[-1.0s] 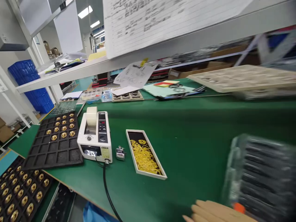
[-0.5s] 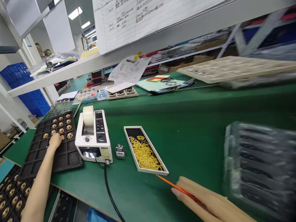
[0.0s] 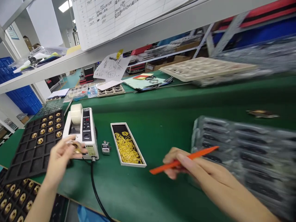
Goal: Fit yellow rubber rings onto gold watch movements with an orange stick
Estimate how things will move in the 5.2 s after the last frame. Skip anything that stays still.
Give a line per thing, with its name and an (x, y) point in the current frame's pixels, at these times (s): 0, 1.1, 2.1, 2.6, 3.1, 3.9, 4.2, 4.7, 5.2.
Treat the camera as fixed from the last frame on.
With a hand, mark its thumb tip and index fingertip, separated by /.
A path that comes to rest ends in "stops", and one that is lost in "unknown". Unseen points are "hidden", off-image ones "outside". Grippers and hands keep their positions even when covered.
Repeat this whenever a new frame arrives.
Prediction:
orange stick: (184, 160) (151, 179) (155, 182) (181, 175) (142, 175) (145, 163) (148, 153) (191, 141) (164, 139)
gold watch case: (75, 147) (121, 153) (127, 161) (122, 161) (121, 159) (124, 159) (116, 154) (115, 154) (112, 151)
clear plastic tray of dark watch parts: (250, 163) (250, 163) (250, 163) (250, 163) (250, 163) (250, 163) (250, 163) outside outside
left hand: (75, 144)/(75, 136) (122, 145)/(123, 143) (129, 153)/(130, 151) (133, 160)/(129, 154) (127, 158)/(125, 150) (125, 164)/(126, 149) (121, 157)/(119, 144) (121, 157)/(119, 145) (122, 154)/(115, 143)
right hand: (174, 151)/(167, 168) (142, 171)/(134, 172) (145, 171)/(132, 167) (160, 164)/(145, 157) (136, 161)/(130, 162) (134, 161)/(134, 166) (138, 154)/(145, 163) (185, 145)/(197, 146) (169, 144)/(173, 145)

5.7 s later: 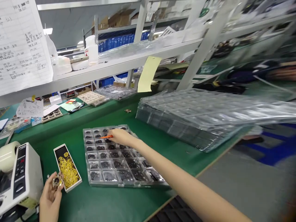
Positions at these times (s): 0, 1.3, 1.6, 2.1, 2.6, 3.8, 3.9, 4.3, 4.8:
orange stick: (107, 137) (77, 171) (78, 174) (74, 177) (71, 182) (78, 199) (76, 197) (77, 198) (76, 201)
gold watch case: (57, 182) (66, 182) (68, 183) (68, 185) (65, 185) (66, 192) (66, 192) (66, 194) (66, 195)
clear plastic tray of dark watch parts: (118, 157) (108, 158) stops
left hand: (57, 181)/(55, 173) (67, 187)/(67, 172) (69, 189)/(68, 174) (70, 188)/(69, 173) (67, 183)/(67, 177) (67, 184)/(68, 186) (68, 185)/(69, 186) (67, 193)/(68, 189) (68, 196)/(69, 189)
right hand: (110, 138)/(110, 140) (69, 178)/(70, 184) (70, 179)/(70, 185) (71, 178)/(70, 184) (71, 181)/(69, 185) (71, 184)/(66, 187) (70, 184)/(67, 188) (70, 188)/(65, 191) (70, 191)/(66, 192)

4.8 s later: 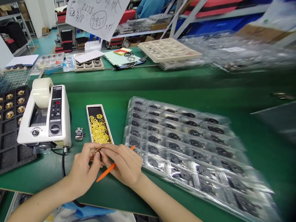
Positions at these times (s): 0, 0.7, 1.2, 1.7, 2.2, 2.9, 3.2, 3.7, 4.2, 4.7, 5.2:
orange stick: (113, 166) (111, 163) (126, 168) (117, 172) (118, 164) (119, 155) (119, 158) (125, 151) (113, 155) (116, 159) (115, 159)
gold watch case: (98, 153) (96, 152) (103, 155) (99, 160) (98, 154) (94, 150) (95, 154) (99, 149) (100, 164) (107, 176) (104, 173)
piece of clear tape: hidden hidden hidden hidden hidden hidden hidden (43, 151) (86, 170) (96, 164) (96, 163)
left hand: (98, 154)/(101, 149) (97, 151)/(99, 148) (101, 147)/(92, 150) (102, 160)/(93, 158) (105, 151)/(95, 155) (90, 148)/(96, 147) (92, 156)/(97, 148) (41, 152)/(45, 157) (82, 167)/(78, 180) (96, 159)/(90, 172) (93, 156)/(89, 169)
right hand: (104, 153)/(100, 151) (103, 151)/(98, 149) (111, 150)/(109, 146) (102, 157)/(104, 165) (105, 152)/(105, 162) (101, 147)/(104, 157) (101, 154)/(105, 158) (107, 149)/(104, 149) (105, 158)/(103, 158) (108, 166)/(108, 166) (107, 164)/(106, 166)

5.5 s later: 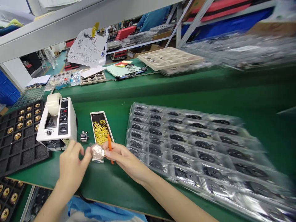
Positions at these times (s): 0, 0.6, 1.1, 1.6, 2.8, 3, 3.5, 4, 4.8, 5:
orange stick: (110, 149) (108, 159) (132, 102) (149, 93) (132, 147) (124, 163) (135, 149) (133, 146) (135, 161) (137, 150)
gold watch case: (97, 152) (97, 181) (118, 144) (141, 101) stops
gold watch case: (17, 136) (17, 136) (17, 140) (6, 129) (97, 137) (95, 136) (99, 139) (100, 140) (98, 140) (101, 141)
piece of clear tape: (98, 155) (98, 182) hidden hidden hidden hidden hidden hidden hidden hidden
left hand: (85, 147)/(81, 157) (118, 206)/(113, 165) (22, 139)/(23, 139) (8, 128)/(8, 129) (98, 139)/(96, 131) (96, 138)/(94, 130) (99, 142)/(99, 133) (98, 144)/(100, 133) (99, 141)/(99, 132) (103, 144)/(101, 133)
right hand: (102, 150)/(106, 155) (104, 175)/(95, 172) (124, 102)/(124, 107) (137, 95)/(137, 104) (119, 144)/(111, 145) (111, 158)/(103, 159) (118, 145)/(112, 145) (120, 143)/(113, 142) (114, 154)/(108, 154) (117, 143)/(112, 145)

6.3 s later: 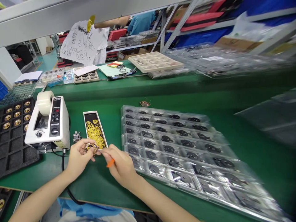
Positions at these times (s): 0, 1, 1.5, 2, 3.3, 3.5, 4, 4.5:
orange stick: (111, 163) (112, 159) (114, 143) (163, 135) (106, 140) (107, 141) (98, 147) (102, 140)
gold watch case: (91, 148) (94, 146) (86, 141) (87, 145) (91, 143) (91, 143) (89, 143) (90, 146)
left hand: (97, 149)/(95, 143) (95, 153)/(97, 139) (94, 143)/(88, 137) (94, 142)/(91, 139) (98, 149)/(92, 137) (98, 148)/(92, 137) (94, 145)/(89, 140) (93, 144)/(90, 141)
right hand: (106, 152)/(100, 156) (102, 152)/(102, 157) (114, 142)/(111, 145) (169, 138)/(173, 139) (96, 140)/(96, 147) (96, 141)/(96, 147) (95, 144)/(93, 147) (93, 142)/(97, 147)

